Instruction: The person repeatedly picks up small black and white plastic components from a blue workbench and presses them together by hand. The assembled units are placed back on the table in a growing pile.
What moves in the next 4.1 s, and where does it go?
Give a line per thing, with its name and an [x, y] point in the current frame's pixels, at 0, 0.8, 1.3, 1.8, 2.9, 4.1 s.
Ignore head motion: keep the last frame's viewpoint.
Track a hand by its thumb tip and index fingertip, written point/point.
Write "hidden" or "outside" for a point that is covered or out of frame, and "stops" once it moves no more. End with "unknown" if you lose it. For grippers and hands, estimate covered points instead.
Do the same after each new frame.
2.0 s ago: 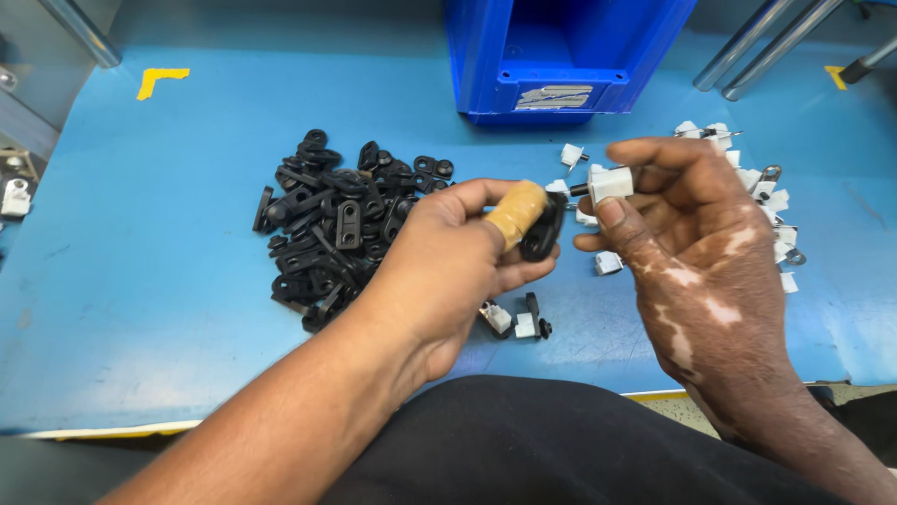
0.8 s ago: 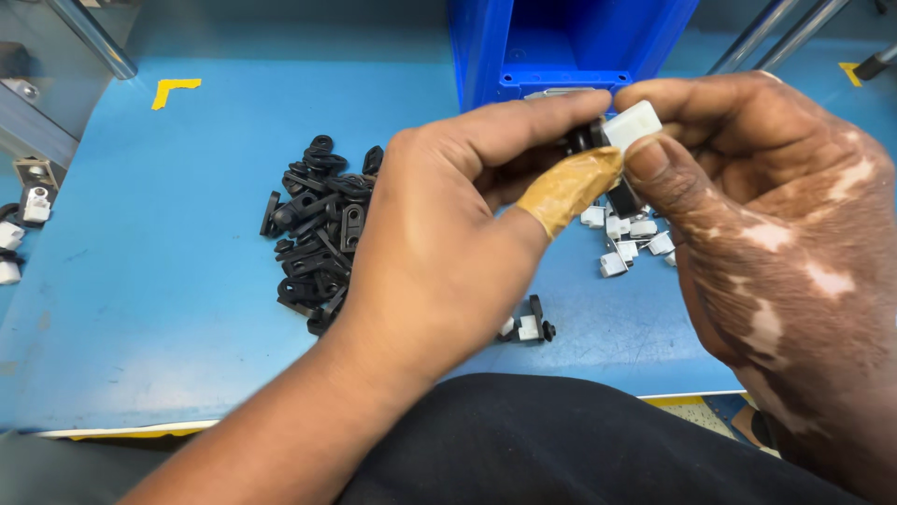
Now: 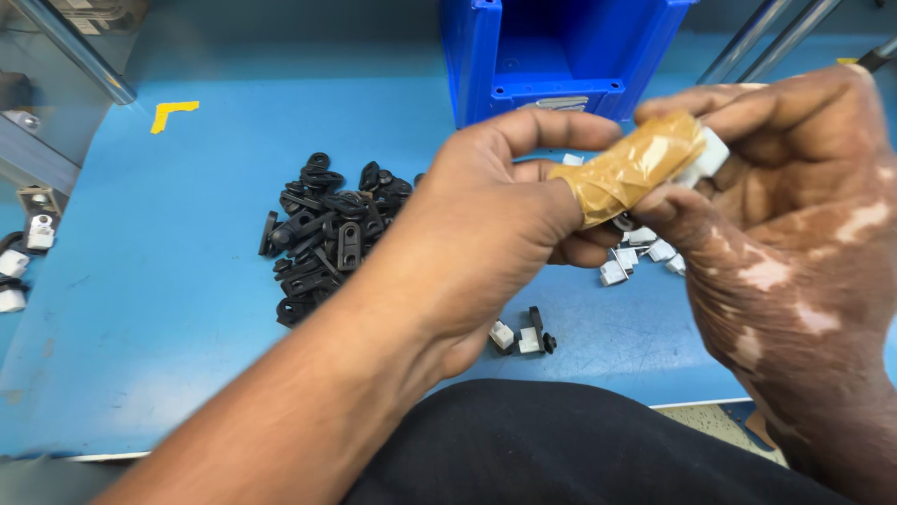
black oval plastic piece: [659, 212] [893, 174] [878, 192] [862, 212] [600, 337] [643, 335]
white plastic block with metal tab: [701, 154] outside outside outside [602, 337] [642, 341]
left hand: [594, 193]/[613, 132] [794, 173]/[813, 118] outside [800, 138]/[810, 74] [511, 289]/[522, 258] [614, 178]/[635, 172]
right hand: [644, 188]/[723, 141] outside outside [858, 203]/outside [610, 355]/[597, 326] [685, 189]/[693, 147]

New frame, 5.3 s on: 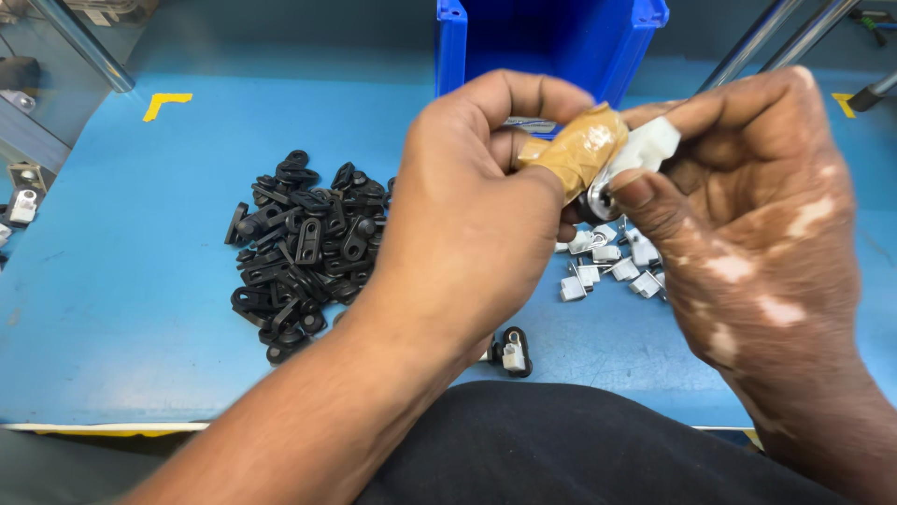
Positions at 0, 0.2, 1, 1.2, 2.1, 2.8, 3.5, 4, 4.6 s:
black oval plastic piece: [596, 201] [615, 181] [629, 110] [641, 125] [643, 147] [540, 330] stops
white plastic block with metal tab: [643, 149] [671, 127] [685, 131] [647, 147] [655, 169] [536, 338] stops
black oval plastic piece: hidden hidden hidden hidden hidden hidden [530, 239] [554, 200] [617, 175]
white plastic block with metal tab: hidden hidden hidden hidden hidden hidden [585, 182] [588, 184] [648, 101]
left hand: [585, 139]/[594, 111] [584, 165]/[594, 117] [595, 121]/[590, 44] [615, 98]/[613, 23] [581, 170]/[566, 112] [431, 285]/[439, 270] [496, 226]/[517, 184] [511, 195]/[547, 207] [597, 143]/[605, 65]
right hand: [627, 182]/[686, 129] [632, 148]/[704, 91] [632, 156]/[667, 110] [621, 176]/[693, 122] [605, 191]/[688, 151] [583, 332]/[566, 302] [586, 191]/[593, 177] [597, 214]/[601, 170] [635, 132]/[637, 84]

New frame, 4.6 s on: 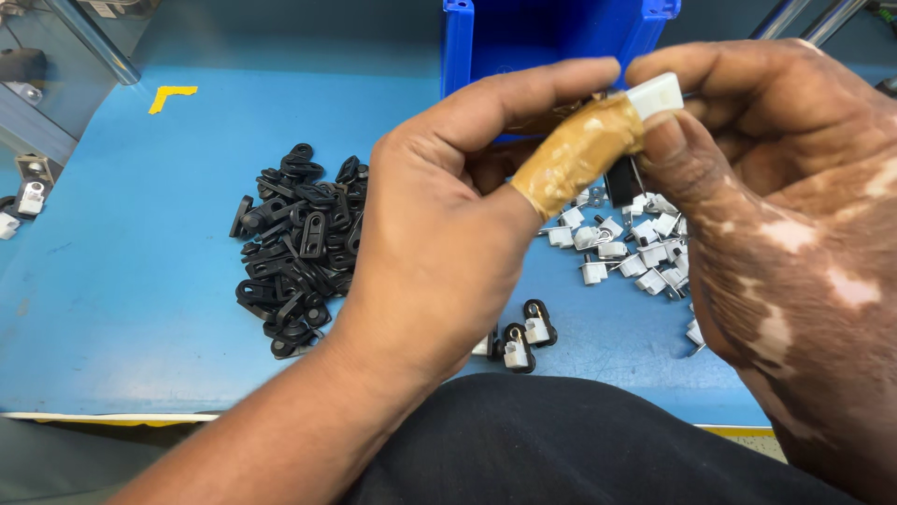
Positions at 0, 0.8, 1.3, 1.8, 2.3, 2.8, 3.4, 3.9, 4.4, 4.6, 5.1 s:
black oval plastic piece: [621, 171] [637, 152] [636, 154] [635, 156] [638, 231] [592, 232] [545, 295] hidden hidden hidden hidden
white plastic block with metal tab: [653, 97] [712, 120] [838, 126] [664, 178] [680, 219] [612, 234] [537, 288] outside hidden hidden hidden
left hand: [601, 139]/[610, 60] [594, 130]/[594, 69] [648, 153]/[655, 46] [615, 118]/[631, 41] [611, 211]/[644, 127] [553, 298]/[540, 213] [544, 340]/[566, 288] [38, 99]/outside unknown
right hand: [639, 128]/[643, 79] [669, 133]/[737, 86] [740, 152]/[753, 133] [651, 212]/[691, 144] [643, 270]/[732, 197] [593, 263]/[612, 232] [581, 300]/[590, 256] [564, 275]/[577, 241] [552, 274]/[561, 239] [559, 279]/[561, 253] [589, 266]/[600, 235]

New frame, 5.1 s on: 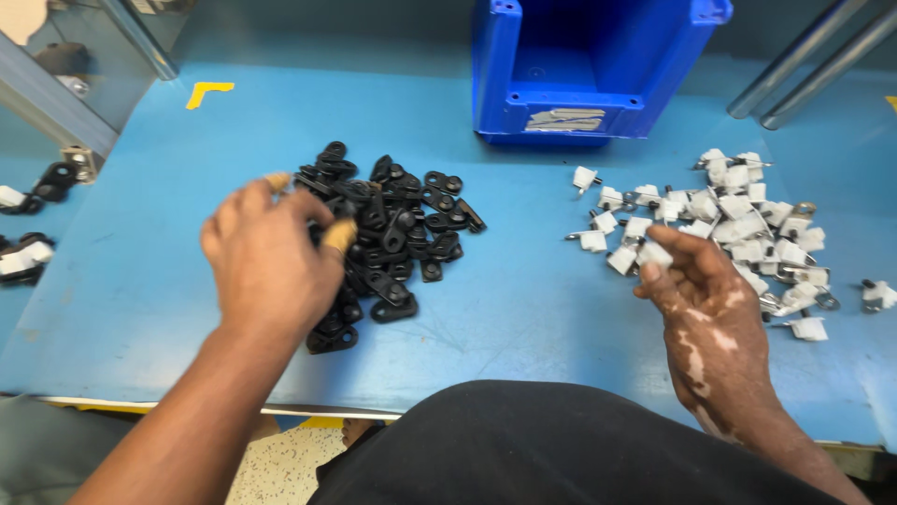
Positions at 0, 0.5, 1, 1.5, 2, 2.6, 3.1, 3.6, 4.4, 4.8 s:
black oval plastic piece: hidden [579, 259] [585, 243] [618, 216] [634, 160] [659, 200] [661, 134] [500, 186] [535, 216] [522, 272]
white plastic block with metal tab: [653, 257] [618, 229] [610, 225] [645, 189] [680, 134] [739, 144] [767, 141] [538, 177] [546, 252] [522, 281]
left hand: [346, 234]/[325, 215] [544, 286]/[571, 242] [530, 227]/[560, 236] [572, 211]/[594, 206] [592, 166]/[622, 113] [641, 165]/[658, 100] [557, 146]/[596, 79] [455, 152]/[459, 84] [443, 220]/[482, 146] [445, 249]/[452, 222]
right hand: [643, 269]/[652, 238] [617, 254]/[606, 222] [623, 252]/[633, 210] [655, 212]/[652, 166] [674, 168]/[719, 99] [692, 174]/[761, 124] [677, 185]/[699, 148] [445, 208]/[490, 153] [403, 306]/[533, 242] [467, 326]/[517, 274]

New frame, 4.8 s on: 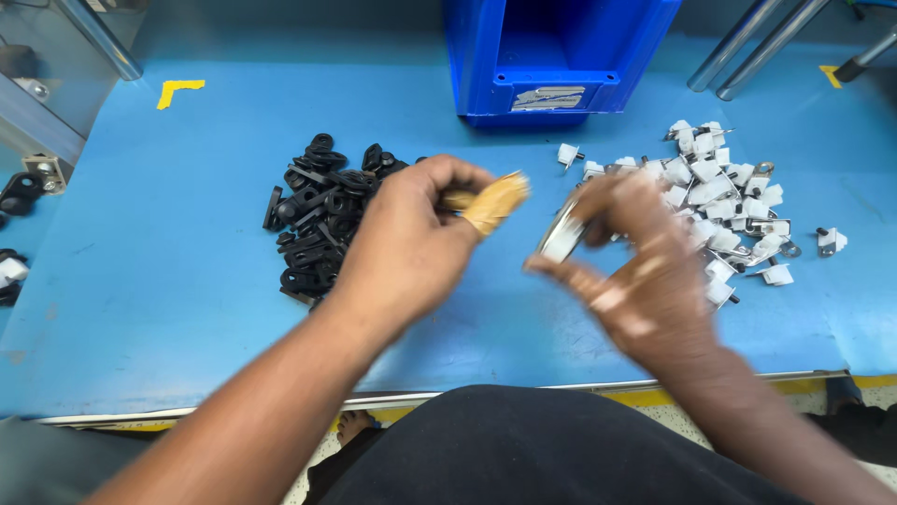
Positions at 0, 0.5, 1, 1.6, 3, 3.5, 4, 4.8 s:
black oval plastic piece: [561, 231] [531, 306] stops
white plastic block with metal tab: [561, 240] [520, 316] stops
black oval plastic piece: hidden hidden [490, 187] [555, 161] [605, 145] [563, 125] [584, 138] [673, 100]
white plastic block with metal tab: hidden hidden [612, 203] [585, 149] [613, 83] [603, 65] [634, 78] [822, 58]
left hand: [503, 208]/[504, 182] [463, 203]/[470, 194] [486, 195]/[482, 168] [520, 171]/[536, 165] [568, 130]/[586, 78] [529, 123]/[544, 82] [574, 100]/[587, 54] [664, 75]/[677, 5]
right hand: [529, 280]/[573, 225] [580, 227]/[600, 202] [619, 214]/[620, 185] [563, 176]/[569, 143] [614, 113]/[619, 72] [592, 109]/[633, 46] [613, 109]/[675, 60] [723, 69]/[757, 56]

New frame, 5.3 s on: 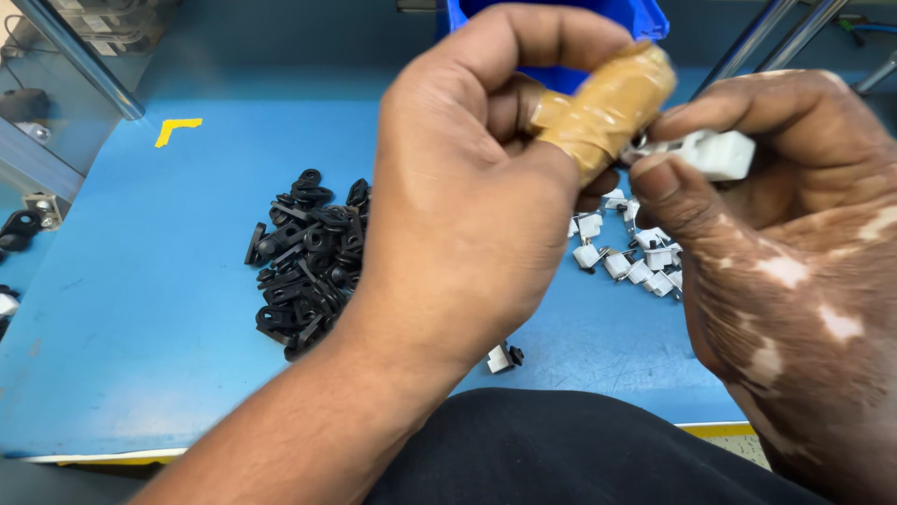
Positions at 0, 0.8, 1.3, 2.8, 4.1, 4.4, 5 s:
black oval plastic piece: [631, 149] [630, 125] [587, 189] [516, 323] stops
white plastic block with metal tab: [715, 154] [637, 158] [609, 173] [501, 320] stops
black oval plastic piece: hidden hidden hidden hidden [443, 218] [469, 189] [448, 188]
white plastic block with metal tab: hidden hidden hidden [568, 219] [470, 206] [490, 200] [480, 191]
left hand: [621, 92]/[637, 19] [557, 155]/[575, 83] [565, 166]/[573, 98] [448, 267]/[445, 239] [410, 211]/[433, 188] [431, 221]/[455, 178] [418, 207]/[461, 205]
right hand: [633, 166]/[681, 127] [601, 203]/[677, 142] [581, 188]/[636, 123] [563, 239]/[563, 207] [463, 229]/[464, 194] [474, 226]/[484, 199] [488, 218]/[493, 174]

